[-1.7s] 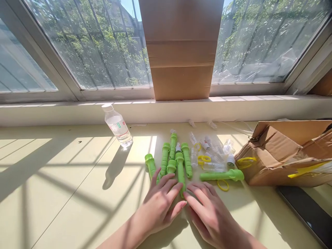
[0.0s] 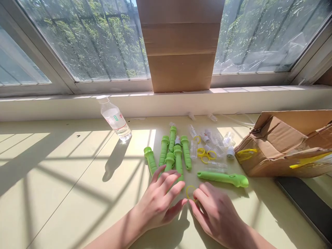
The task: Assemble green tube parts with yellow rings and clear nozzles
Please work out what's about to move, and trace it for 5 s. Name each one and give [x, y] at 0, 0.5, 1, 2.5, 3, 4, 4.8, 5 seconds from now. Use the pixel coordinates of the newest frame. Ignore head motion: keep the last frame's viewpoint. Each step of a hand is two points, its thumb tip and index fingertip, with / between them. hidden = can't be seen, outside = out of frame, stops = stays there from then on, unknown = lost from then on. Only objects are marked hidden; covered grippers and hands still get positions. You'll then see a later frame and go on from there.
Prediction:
yellow plastic ring: [191, 193] [188, 189] [184, 194] [177, 176] [177, 176] [177, 174] [168, 164] [167, 164]
green plastic tube: [223, 178] [223, 178] [223, 178] [204, 190] [203, 190] [197, 188] [189, 189] [189, 188]
left hand: [180, 196]/[187, 187] [178, 191]/[188, 189] [180, 194]/[181, 197] [172, 184]/[180, 176] [172, 184]/[179, 175] [172, 184]/[181, 174] [161, 171]/[168, 166] [161, 169]/[167, 165]

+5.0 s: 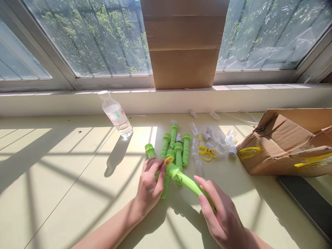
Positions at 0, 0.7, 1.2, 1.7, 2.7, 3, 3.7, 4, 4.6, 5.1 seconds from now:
yellow plastic ring: [169, 160] [171, 164] [171, 164] [171, 165] [170, 167] [170, 168] [170, 169] stops
left hand: [162, 166]/[169, 162] [167, 176]/[173, 163] [168, 174]/[172, 164] [170, 175]/[172, 165] [171, 173]/[168, 170] [171, 174]/[168, 170] [173, 176]/[167, 174] [176, 179]/[168, 176] [177, 180]/[168, 177] [179, 182]/[166, 178]
right hand: [204, 197]/[195, 179] [200, 198]/[193, 180] [199, 197]/[193, 180] [198, 197]/[192, 180] [197, 196]/[191, 179] [199, 196]/[192, 180] [203, 192]/[193, 180] [194, 198]/[192, 180] [194, 191]/[194, 184] [197, 194]/[193, 183]

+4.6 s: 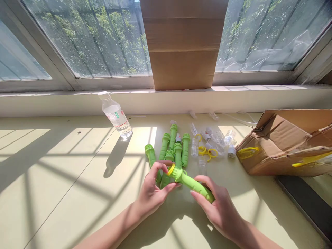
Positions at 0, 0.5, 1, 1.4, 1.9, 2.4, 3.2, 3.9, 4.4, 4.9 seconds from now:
yellow plastic ring: [171, 169] [171, 171] [171, 173] [173, 173] [173, 173] [175, 173] [178, 173] [198, 186] [195, 192] [195, 191]
green plastic tube: [192, 184] [190, 185] [190, 185] [192, 187] [192, 187] [191, 189] [189, 203] [184, 197] [179, 192] [180, 193]
left hand: [177, 181]/[167, 177] [178, 182]/[165, 179] [179, 184]/[165, 180] [176, 184]/[168, 183] [179, 187]/[168, 181] [177, 187]/[175, 177] [179, 190]/[180, 174] [193, 194]/[194, 185] [179, 197]/[186, 188] [183, 202]/[190, 180]
right hand: [193, 191]/[193, 184] [196, 194]/[193, 184] [198, 195]/[193, 185] [195, 197]/[194, 182] [196, 196]/[193, 190] [197, 196]/[193, 203] [203, 180]/[198, 173] [205, 196]/[202, 193] [199, 201]/[191, 183] [196, 188]/[193, 197]

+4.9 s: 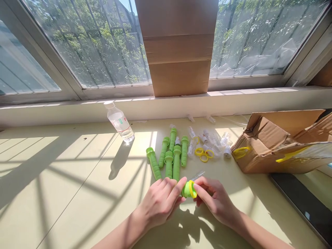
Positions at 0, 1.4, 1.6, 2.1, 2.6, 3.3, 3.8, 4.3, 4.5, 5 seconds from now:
yellow plastic ring: [192, 189] [196, 187] [197, 185] [199, 182] [200, 178] [199, 177] [199, 176] [202, 178] [201, 177] [200, 175]
green plastic tube: [179, 191] [181, 197] [181, 195] [183, 193] [185, 190] [183, 187] stops
right hand: [193, 186]/[192, 195] [198, 188]/[186, 182] [199, 184]/[189, 179] [200, 181]/[191, 178] [201, 177]/[193, 173] [200, 177]/[190, 172] [200, 177]/[189, 172] [203, 179]/[193, 174] [202, 177]/[191, 172] [201, 177]/[191, 170]

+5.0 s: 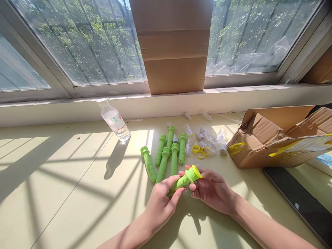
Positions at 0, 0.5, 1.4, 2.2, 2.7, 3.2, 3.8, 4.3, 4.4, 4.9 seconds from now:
green plastic tube: [181, 183] [181, 182] [182, 174] [185, 181] [185, 179] [185, 179] [190, 183] [186, 181] stops
left hand: [181, 188]/[184, 176] [182, 187]/[184, 178] [182, 181]/[184, 170] unknown
right hand: [198, 173]/[187, 167] [198, 170]/[188, 168] [196, 169]/[189, 164] [199, 175]/[190, 167] [200, 175]/[189, 164] [201, 177]/[189, 163] [206, 178]/[191, 162] [203, 176]/[193, 163] [203, 176]/[193, 162] [202, 175]/[190, 160]

